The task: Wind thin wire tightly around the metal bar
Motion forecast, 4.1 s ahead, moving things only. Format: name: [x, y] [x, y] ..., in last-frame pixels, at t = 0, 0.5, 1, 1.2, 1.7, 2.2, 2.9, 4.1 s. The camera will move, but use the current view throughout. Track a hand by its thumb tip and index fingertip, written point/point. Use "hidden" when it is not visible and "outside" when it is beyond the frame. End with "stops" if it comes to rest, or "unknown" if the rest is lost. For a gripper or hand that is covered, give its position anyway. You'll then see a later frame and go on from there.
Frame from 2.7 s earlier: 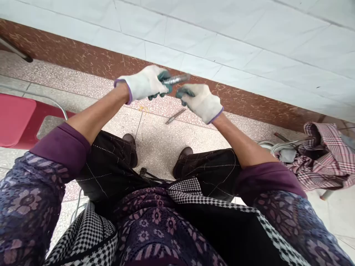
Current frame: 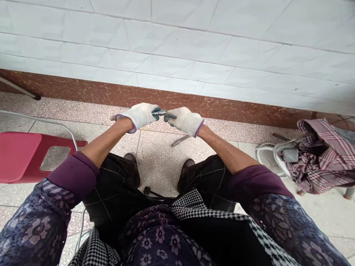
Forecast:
metal bar wrapped with wire: [155, 113] [154, 93] [162, 99] [157, 112] [161, 104] [162, 108] [164, 114] [161, 117]
thin silver wire: [163, 113] [167, 103] [168, 105] [165, 112] [168, 107] [172, 107] [171, 113] [169, 117]
left hand: [158, 119]/[160, 115] [160, 103]/[160, 98] [165, 110]/[166, 106] [162, 118]/[162, 114] [163, 112]/[164, 108] unknown
right hand: [167, 119]/[167, 122] [173, 115]/[170, 117] [174, 112]/[171, 115] [171, 117]/[169, 121] [172, 114]/[169, 117] [178, 109]/[175, 111] [176, 109]/[174, 112] [172, 112]/[170, 115]

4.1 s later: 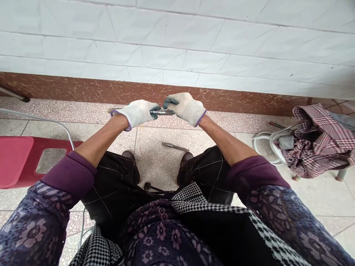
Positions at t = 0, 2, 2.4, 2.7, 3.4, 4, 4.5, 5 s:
metal bar wrapped with wire: [155, 112] hidden [159, 113] [157, 92] [173, 75] [171, 95] [164, 96] [165, 115]
thin silver wire: [163, 112] [158, 105] [166, 111] [162, 95] [163, 70] [163, 94] [155, 94] [155, 101]
right hand: [166, 107]/[165, 110] [162, 113]/[163, 115] [171, 108]/[167, 110] [167, 105]/[164, 105] [176, 93]/[176, 94] [175, 105]/[175, 99] [170, 106]/[168, 108] [171, 124]/[170, 122]

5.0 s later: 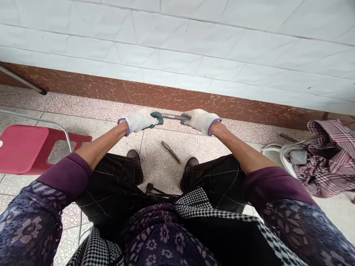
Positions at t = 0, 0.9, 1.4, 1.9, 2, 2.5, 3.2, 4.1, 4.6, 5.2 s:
metal bar wrapped with wire: [175, 117] [176, 114] [177, 100] [174, 133] [175, 127] [179, 100] [180, 113] [178, 126] [178, 103] [179, 113]
thin silver wire: [168, 103] [167, 113] [166, 103] [165, 133] [166, 127] [169, 103] [172, 112] [170, 126] [169, 104] [170, 112]
right hand: [181, 126]/[180, 125] [182, 122]/[182, 120] [184, 109]/[183, 107] [181, 134]/[182, 134] [180, 130]/[181, 130] [183, 111]/[182, 111] [185, 121]/[185, 120] [185, 132]/[183, 129] [182, 116]/[180, 115] [185, 120]/[184, 117]

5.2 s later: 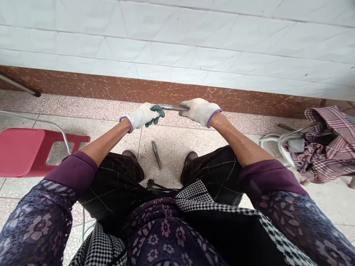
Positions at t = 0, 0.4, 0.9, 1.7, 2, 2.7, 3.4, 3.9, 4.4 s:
metal bar wrapped with wire: [175, 108] [168, 107] [173, 122] [171, 113] [175, 116] [174, 99] [175, 119] [173, 99] [174, 120]
thin silver wire: [166, 107] [160, 105] [163, 123] [163, 111] [167, 117] [166, 100] [167, 119] [166, 100] [166, 122]
left hand: [160, 116]/[163, 117] [156, 111]/[161, 112] [156, 119]/[161, 118] [157, 110]/[163, 109] [159, 117]/[164, 117] [163, 110]/[166, 110] [158, 122]/[163, 120] [160, 112]/[166, 112] [158, 121]/[162, 121]
right hand: [181, 114]/[180, 112] [175, 117]/[173, 116] [181, 128]/[178, 126] [179, 123]/[176, 120] [183, 123]/[181, 121] [180, 109]/[181, 109] [183, 125]/[182, 123] [180, 112]/[180, 112] [182, 123]/[181, 122]

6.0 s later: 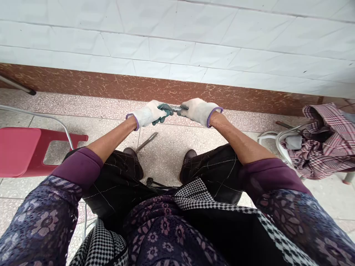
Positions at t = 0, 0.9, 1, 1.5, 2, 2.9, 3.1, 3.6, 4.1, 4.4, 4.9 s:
metal bar wrapped with wire: [177, 109] [176, 112] [177, 103] [175, 113] [177, 110] [175, 124] [177, 107] [175, 101] [176, 115] [177, 108] [176, 103]
thin silver wire: [174, 109] [172, 112] [172, 102] [169, 112] [174, 110] [169, 123] [174, 107] [172, 99] [173, 115] [174, 108] [173, 101]
left hand: [167, 116]/[173, 115] [164, 116]/[169, 117] [168, 114]/[173, 112] [167, 117]/[170, 117] [168, 119]/[171, 118] [163, 119]/[168, 119] [169, 115]/[171, 115] [169, 108]/[172, 111] [168, 119]/[172, 119] [167, 113]/[169, 113] [173, 102]/[175, 103]
right hand: [179, 116]/[182, 116] [177, 118]/[180, 119] [179, 108]/[183, 110] [175, 118]/[176, 120] [177, 116]/[180, 116] [177, 125]/[179, 124] [179, 112]/[183, 112] [176, 107]/[177, 113] [178, 118]/[181, 119] [180, 114]/[184, 114] [175, 107]/[179, 106]

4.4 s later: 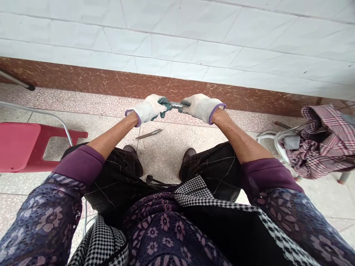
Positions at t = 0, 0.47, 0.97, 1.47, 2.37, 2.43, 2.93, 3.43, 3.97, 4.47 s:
metal bar wrapped with wire: [178, 106] [177, 100] [176, 101] [178, 106] [179, 110] [180, 106] [180, 86] [188, 57] [185, 76] [179, 114]
thin silver wire: [175, 106] [174, 99] [172, 97] [176, 106] [177, 110] [177, 106] [177, 83] [184, 49] [182, 72] [174, 115]
left hand: [168, 111]/[170, 111] [174, 100]/[176, 101] [167, 106]/[169, 107] [171, 114]/[173, 114] [170, 116]/[174, 113] [171, 114]/[175, 112] [175, 108]/[177, 109] [174, 87]/[181, 87] [174, 94]/[181, 96] [168, 111]/[174, 112]
right hand: [180, 111]/[185, 112] [176, 105]/[180, 104] [176, 104]/[177, 109] [181, 112]/[185, 112] [181, 115]/[185, 116] [183, 112]/[186, 113] [180, 93]/[181, 98] [186, 63]/[177, 74] [183, 83]/[185, 89] [183, 120]/[183, 121]

